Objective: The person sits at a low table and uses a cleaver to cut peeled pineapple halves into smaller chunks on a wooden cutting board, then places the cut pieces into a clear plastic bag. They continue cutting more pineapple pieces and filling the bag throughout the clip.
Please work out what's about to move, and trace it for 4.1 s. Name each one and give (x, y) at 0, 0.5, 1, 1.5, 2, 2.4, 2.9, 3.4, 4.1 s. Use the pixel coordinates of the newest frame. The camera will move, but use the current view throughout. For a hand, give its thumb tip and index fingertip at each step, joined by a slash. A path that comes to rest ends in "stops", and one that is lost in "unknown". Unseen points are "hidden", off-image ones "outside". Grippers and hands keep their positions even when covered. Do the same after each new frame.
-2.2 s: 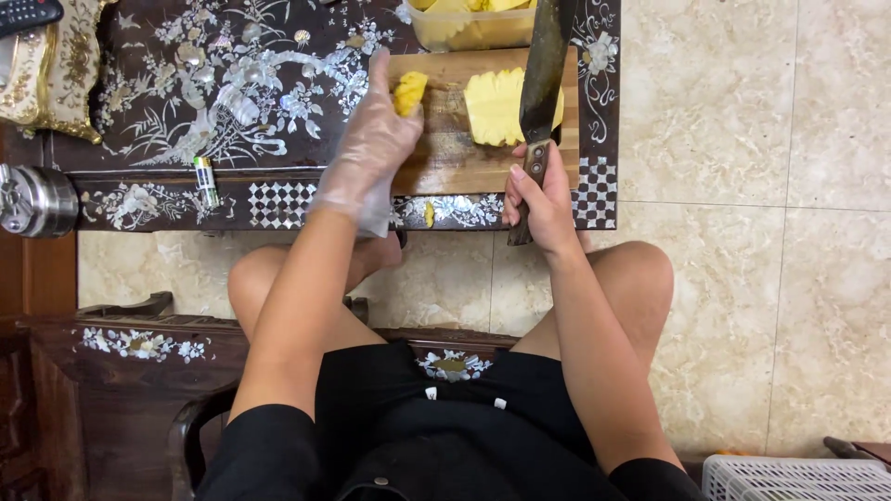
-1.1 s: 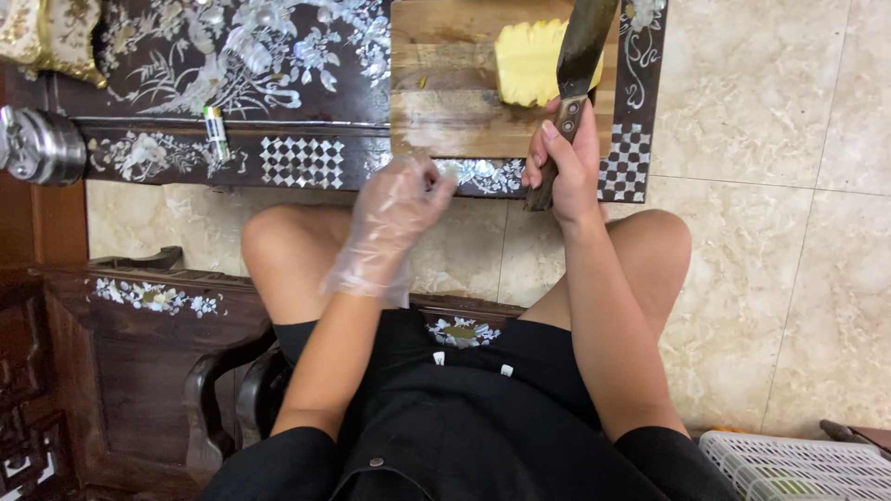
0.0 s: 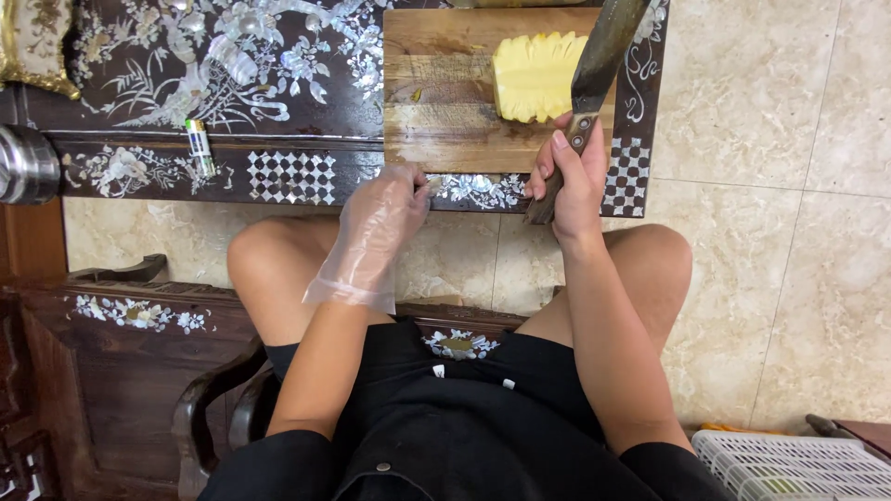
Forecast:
cleaver with wooden handle: (590, 90) (599, 85) (625, 86) (618, 93) (594, 91) (573, 90) (478, 98) (449, 120) (444, 108)
peeled pineapple half: (537, 78) (537, 78) (565, 84) (524, 85) (475, 87) (455, 66) (420, 106) (407, 102) (401, 101)
left hand: (427, 188)/(418, 185) (461, 13)/(451, 31) (543, 134)/(542, 43) (524, 126)/(498, 55) (430, 98)/(492, 76) (477, 117)/(457, 71) (439, 130)/(413, 96) (416, 112)/(399, 85) (398, 104)/(394, 82)
right hand: (559, 134)/(560, 122) (564, 138)/(564, 125) (594, 123)/(589, 111) (596, 117)/(589, 110) (570, 123)/(567, 119) (546, 130)/(544, 129) (482, 174)/(483, 159) (463, 189)/(475, 169) (464, 157)/(479, 142)

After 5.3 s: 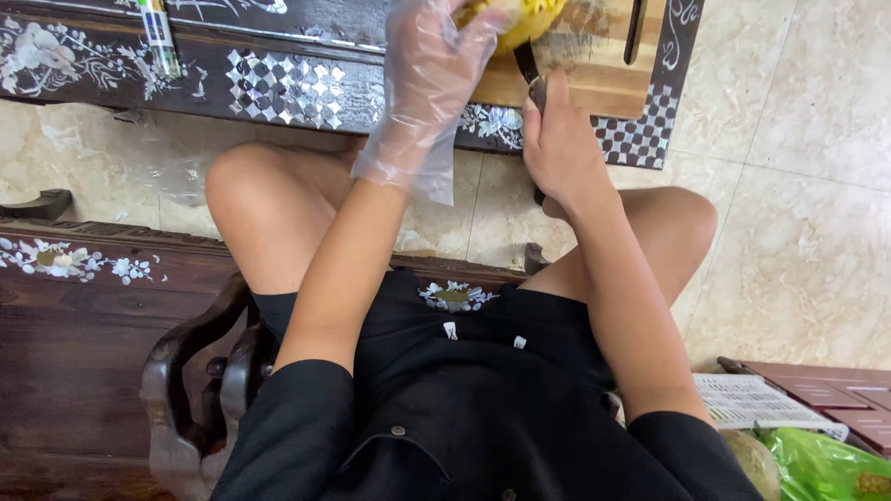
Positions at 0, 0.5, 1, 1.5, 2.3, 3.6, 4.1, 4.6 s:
cleaver with wooden handle: (528, 63) (514, 93) (514, 92) (514, 85) (534, 84) (539, 75) (555, 67) (535, 48)
peeled pineapple half: (518, 17) (507, 25) (509, 26) (508, 23) (501, 23) (530, 45) (537, 39) (522, 43)
left hand: (505, 10)/outside (487, 7)/outside (494, 21)/outside (492, 30)/outside (499, 17)/outside (508, 88)/(513, 43) (530, 105)/(511, 15) (512, 104)/(515, 36)
right hand: (529, 108)/(546, 86) (529, 152)/(544, 139) (527, 147)/(543, 134) (529, 137)/(544, 133) (554, 140)/(539, 151) (549, 156)/(561, 136) (554, 149)/(555, 139) (536, 125)/(542, 116)

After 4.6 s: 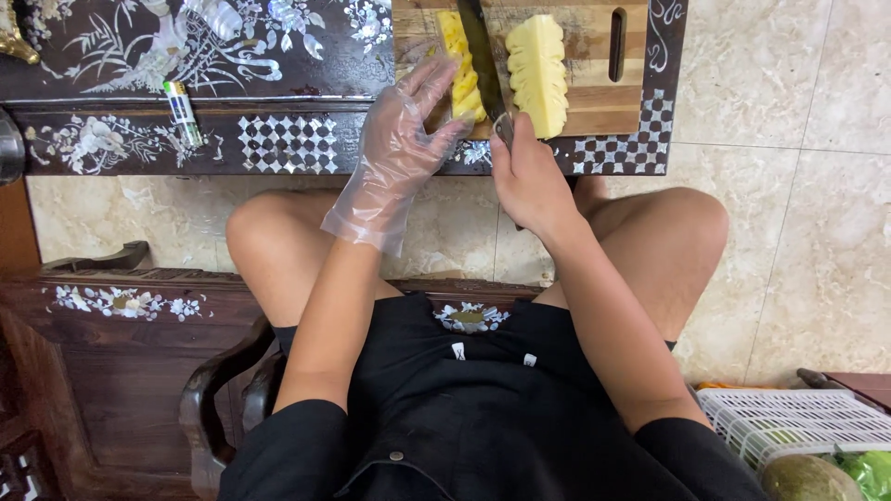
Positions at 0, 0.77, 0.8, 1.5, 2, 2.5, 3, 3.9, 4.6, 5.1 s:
cleaver with wooden handle: (483, 67) (474, 73) (472, 72) (475, 81) (461, 92) (478, 125) (472, 98) (518, 102) (619, 68) (615, 65)
peeled pineapple half: (462, 67) (449, 59) (448, 58) (451, 65) (435, 54) (449, 72) (450, 76) (450, 78) (464, 55) (475, 74)
left hand: (466, 124)/(452, 62) (459, 114)/(443, 48) (459, 114)/(443, 48) (456, 111)/(441, 47) (450, 109)/(438, 53) (460, 118)/(426, 32) (454, 119)/(428, 39) (453, 112)/(422, 35) (481, 80)/outside (478, 119)/(455, 6)
right hand: (495, 140)/(504, 130) (488, 146)/(502, 141) (486, 142)/(501, 137) (478, 140)/(491, 131) (472, 144)/(486, 139) (487, 177)/(498, 176) (475, 147)/(484, 148) (524, 183)/(525, 187) (598, 138)/(581, 141) (590, 134)/(578, 133)

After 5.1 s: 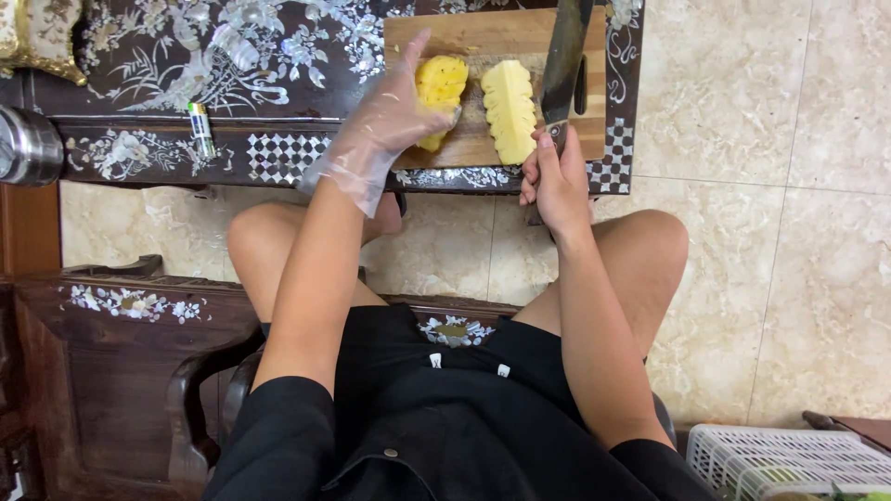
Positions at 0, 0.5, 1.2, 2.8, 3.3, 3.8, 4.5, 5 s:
cleaver with wooden handle: (561, 77) (557, 83) (554, 110) (571, 47) (572, 54) (577, 53) (571, 76) (535, 84)
peeled pineapple half: (441, 86) (441, 67) (473, 96) hidden hidden hidden hidden hidden
long pineapple wedge: (510, 111) (510, 111) (510, 111) (510, 111) (510, 111) (510, 111) (478, 69) (445, 87)
pineapple slice: (433, 134) (433, 134) (460, 132) hidden hidden hidden hidden hidden
left hand: (444, 125)/(423, 30) (469, 97)/(420, 18) (465, 105)/(457, 94) unknown
right hand: (543, 137)/(534, 138) (541, 131)/(530, 132) (539, 130)/(535, 127) (541, 127)/(541, 126) (543, 124)/(543, 123) (549, 119)/(544, 118) (544, 130)/(544, 129) (517, 143)/(517, 142)

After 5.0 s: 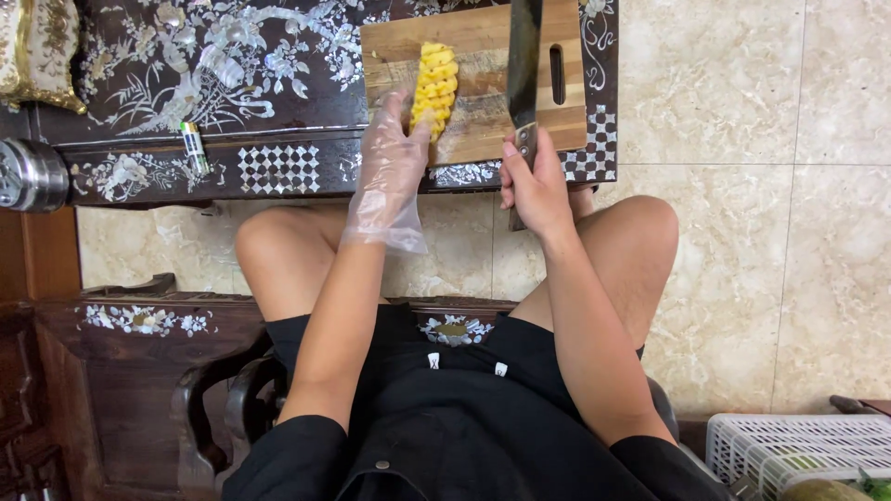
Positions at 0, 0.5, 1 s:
cleaver with wooden handle: (522, 81) (468, 94) (474, 102)
long pineapple wedge: (434, 90) (448, 93) (452, 95)
left hand: (426, 118)/(410, 81) (450, 138)/(422, 57) (442, 142)/(437, 35)
right hand: (508, 144)/(509, 142) (482, 165)/(478, 164) (474, 172)/(479, 166)

